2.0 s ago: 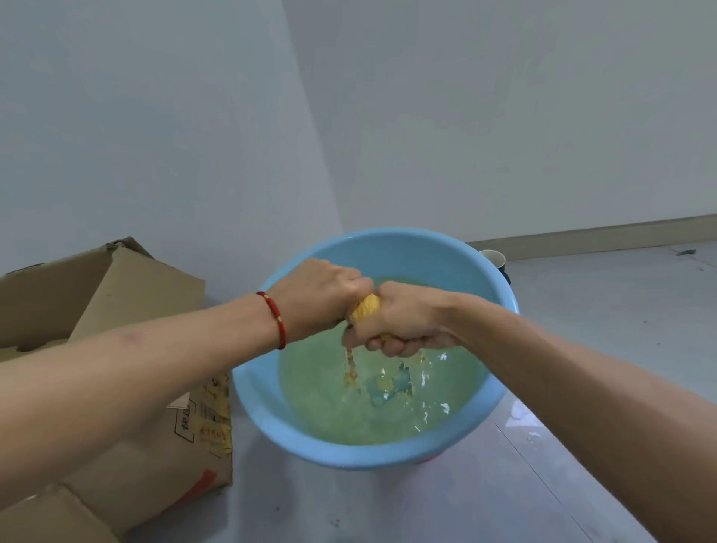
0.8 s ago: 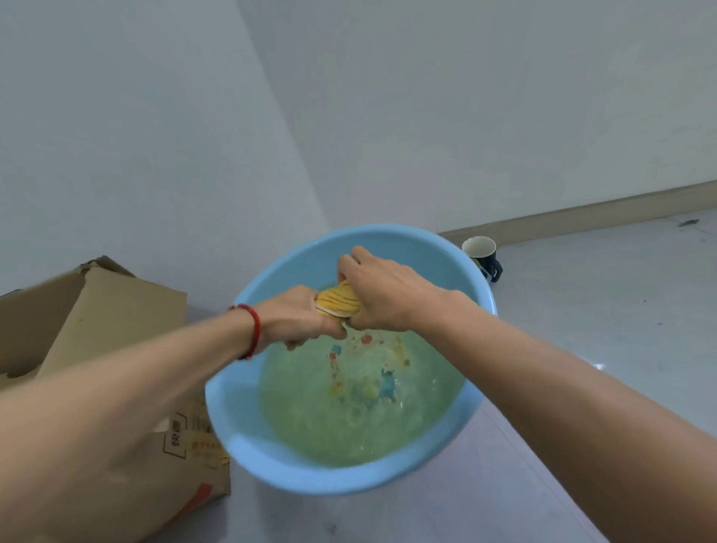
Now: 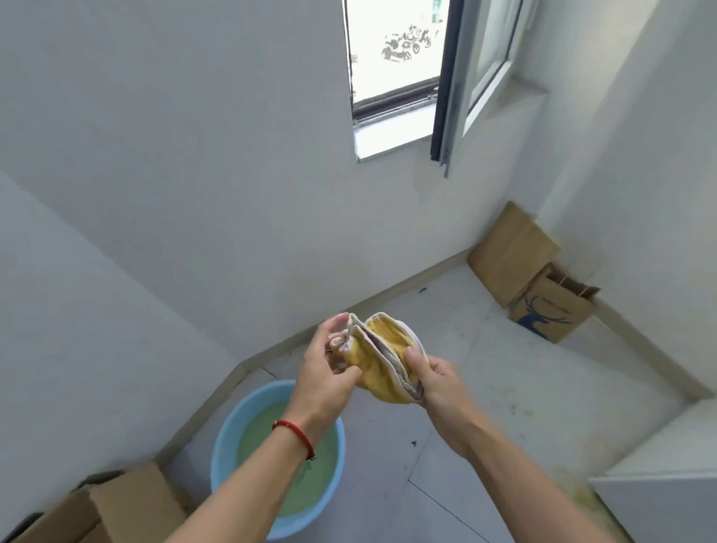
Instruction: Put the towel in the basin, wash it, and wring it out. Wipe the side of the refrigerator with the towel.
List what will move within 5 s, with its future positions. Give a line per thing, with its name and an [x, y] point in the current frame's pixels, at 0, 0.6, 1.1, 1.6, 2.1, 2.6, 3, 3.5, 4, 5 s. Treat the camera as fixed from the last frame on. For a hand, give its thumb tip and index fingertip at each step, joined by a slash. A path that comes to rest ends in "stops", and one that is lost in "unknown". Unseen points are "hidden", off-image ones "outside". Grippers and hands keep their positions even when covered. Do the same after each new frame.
yellow and grey towel: [381, 358] [557, 354] outside outside outside hidden hidden hidden hidden hidden
left hand: [351, 372]/[357, 320] [432, 423]/[464, 398] outside outside outside unknown
right hand: [403, 349]/[384, 376] [630, 298]/[585, 301] outside outside unknown

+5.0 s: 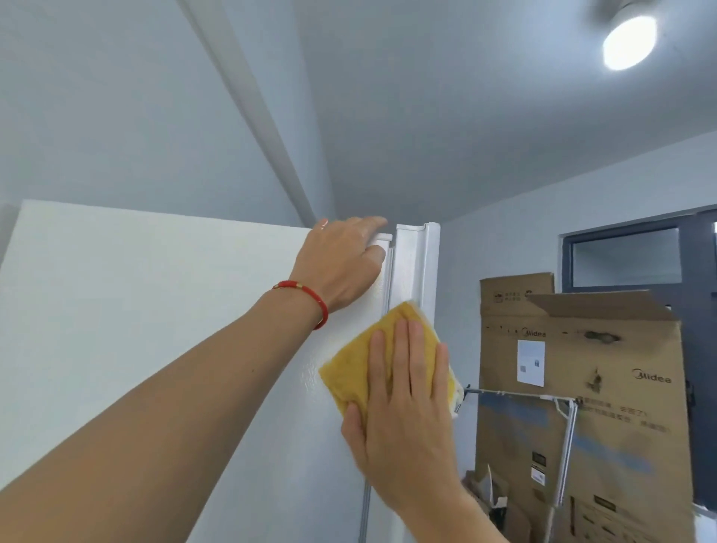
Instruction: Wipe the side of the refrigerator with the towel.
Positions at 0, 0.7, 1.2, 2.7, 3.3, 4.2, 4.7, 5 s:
yellow and grey towel: [383, 364] [389, 305] outside outside outside outside outside outside
left hand: [370, 246]/[382, 222] [338, 260]/[379, 224] [338, 279]/[366, 232] outside outside outside outside outside
right hand: [358, 399]/[387, 336] [371, 335]/[395, 275] outside/[368, 512] outside outside outside outside outside

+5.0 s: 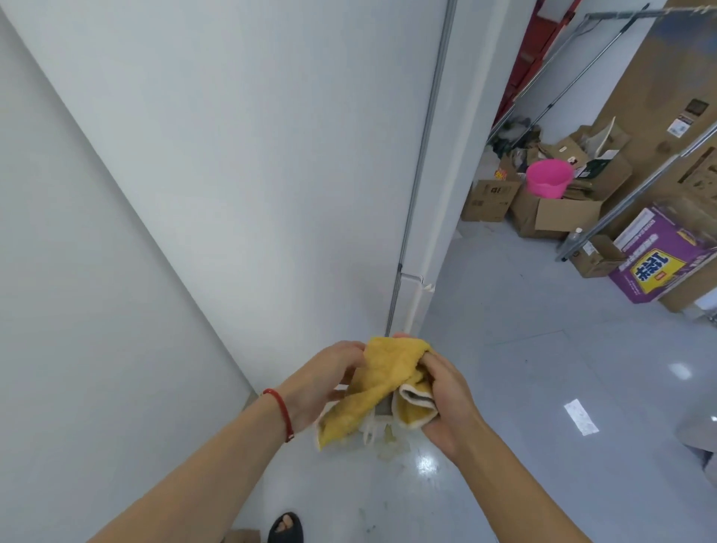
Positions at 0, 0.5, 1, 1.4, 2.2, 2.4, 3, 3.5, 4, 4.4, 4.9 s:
yellow and grey towel: [381, 381] [358, 335] [327, 345] [355, 347] [423, 272] [420, 305] [411, 324] [409, 311] [411, 322] [402, 338] [386, 342]
left hand: [368, 366]/[384, 361] [332, 328]/[322, 338] [311, 303]/[320, 300] [326, 334]/[328, 324] [440, 285]/[413, 256] [429, 319]/[405, 293] [419, 329]/[387, 314] [428, 308]/[388, 301] [429, 318]/[391, 312] [400, 333]/[374, 326] [385, 338]/[365, 341]
right hand: [412, 350]/[391, 340] [391, 329]/[402, 321] [366, 316]/[354, 320] [373, 351]/[369, 333] [496, 334]/[484, 315] [470, 327]/[452, 313] [450, 215]/[429, 205] [433, 219]/[409, 205] [449, 240]/[420, 237] [445, 246]/[413, 245] [447, 243]/[416, 243]

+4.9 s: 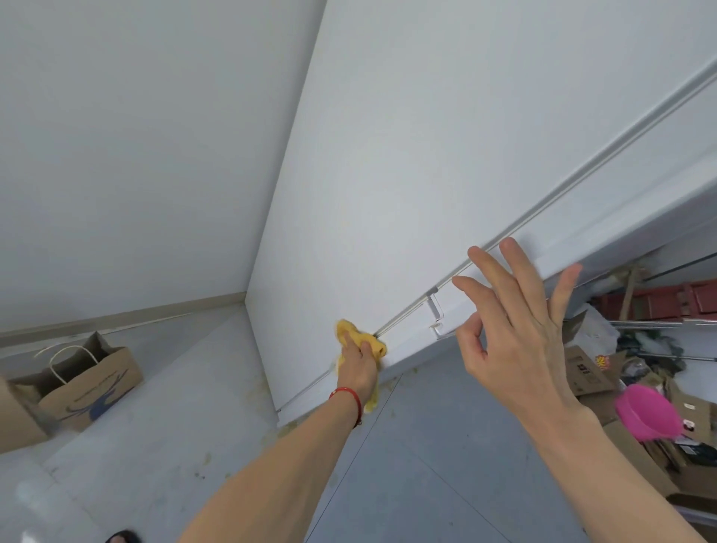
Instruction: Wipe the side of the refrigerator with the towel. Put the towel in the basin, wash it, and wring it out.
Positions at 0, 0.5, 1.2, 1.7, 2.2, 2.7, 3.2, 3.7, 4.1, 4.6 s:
yellow and grey towel: [360, 346] [369, 359] [388, 363] [355, 379] [341, 424] outside outside outside outside outside
left hand: [362, 342]/[347, 329] [364, 358]/[373, 360] [392, 380]/[391, 354] [345, 390]/[363, 368] [329, 378]/[351, 386] outside outside outside outside outside
right hand: [498, 304]/[472, 277] [492, 303]/[467, 281] [498, 307]/[474, 299] [483, 320]/[457, 315] [375, 391]/[371, 376] outside outside outside outside outside

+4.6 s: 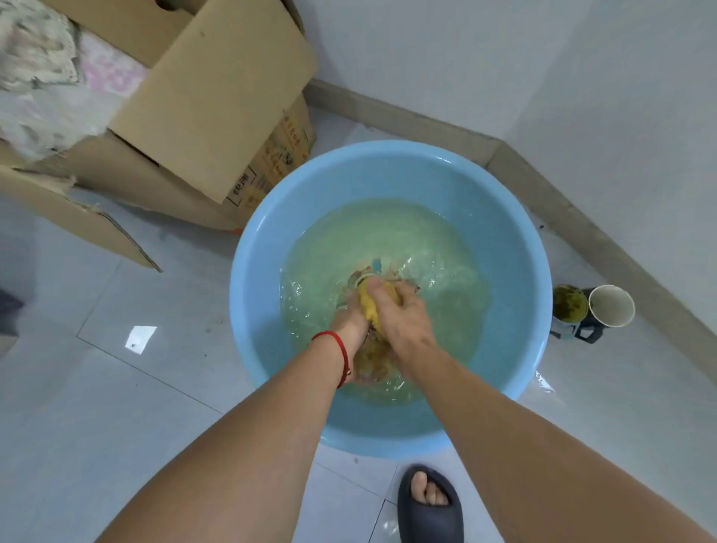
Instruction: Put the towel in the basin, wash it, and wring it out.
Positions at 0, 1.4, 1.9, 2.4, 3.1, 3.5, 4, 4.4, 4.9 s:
yellow and grey towel: [373, 305] [363, 313] [397, 304] [396, 212] hidden [418, 179] [439, 179] hidden hidden
left hand: [362, 276]/[387, 326] [352, 286]/[372, 309] [385, 307]/[392, 295] [343, 271]/[395, 207] unknown
right hand: [367, 273]/[383, 279] [375, 290]/[357, 295] [409, 261]/[415, 279] [440, 275]/[450, 211] unknown

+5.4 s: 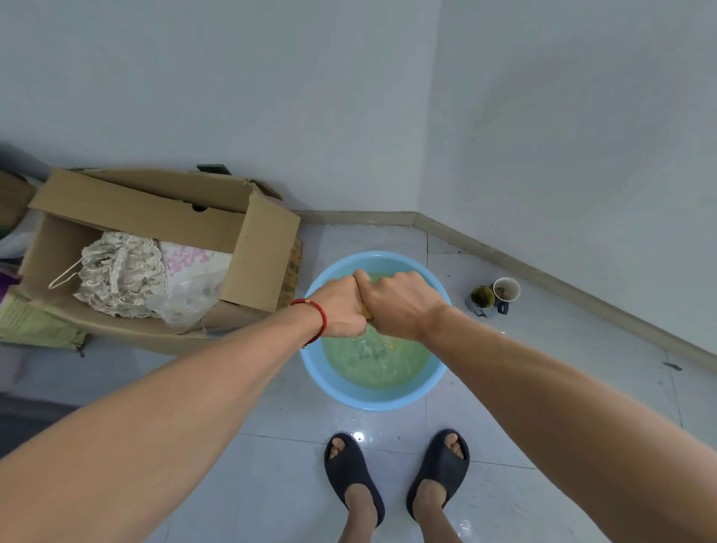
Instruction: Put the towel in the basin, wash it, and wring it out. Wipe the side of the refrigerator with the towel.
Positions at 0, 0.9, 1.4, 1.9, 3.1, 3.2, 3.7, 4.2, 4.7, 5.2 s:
yellow and grey towel: [366, 312] outside hidden hidden hidden hidden hidden hidden outside hidden
left hand: [347, 319]/[349, 316] outside unknown

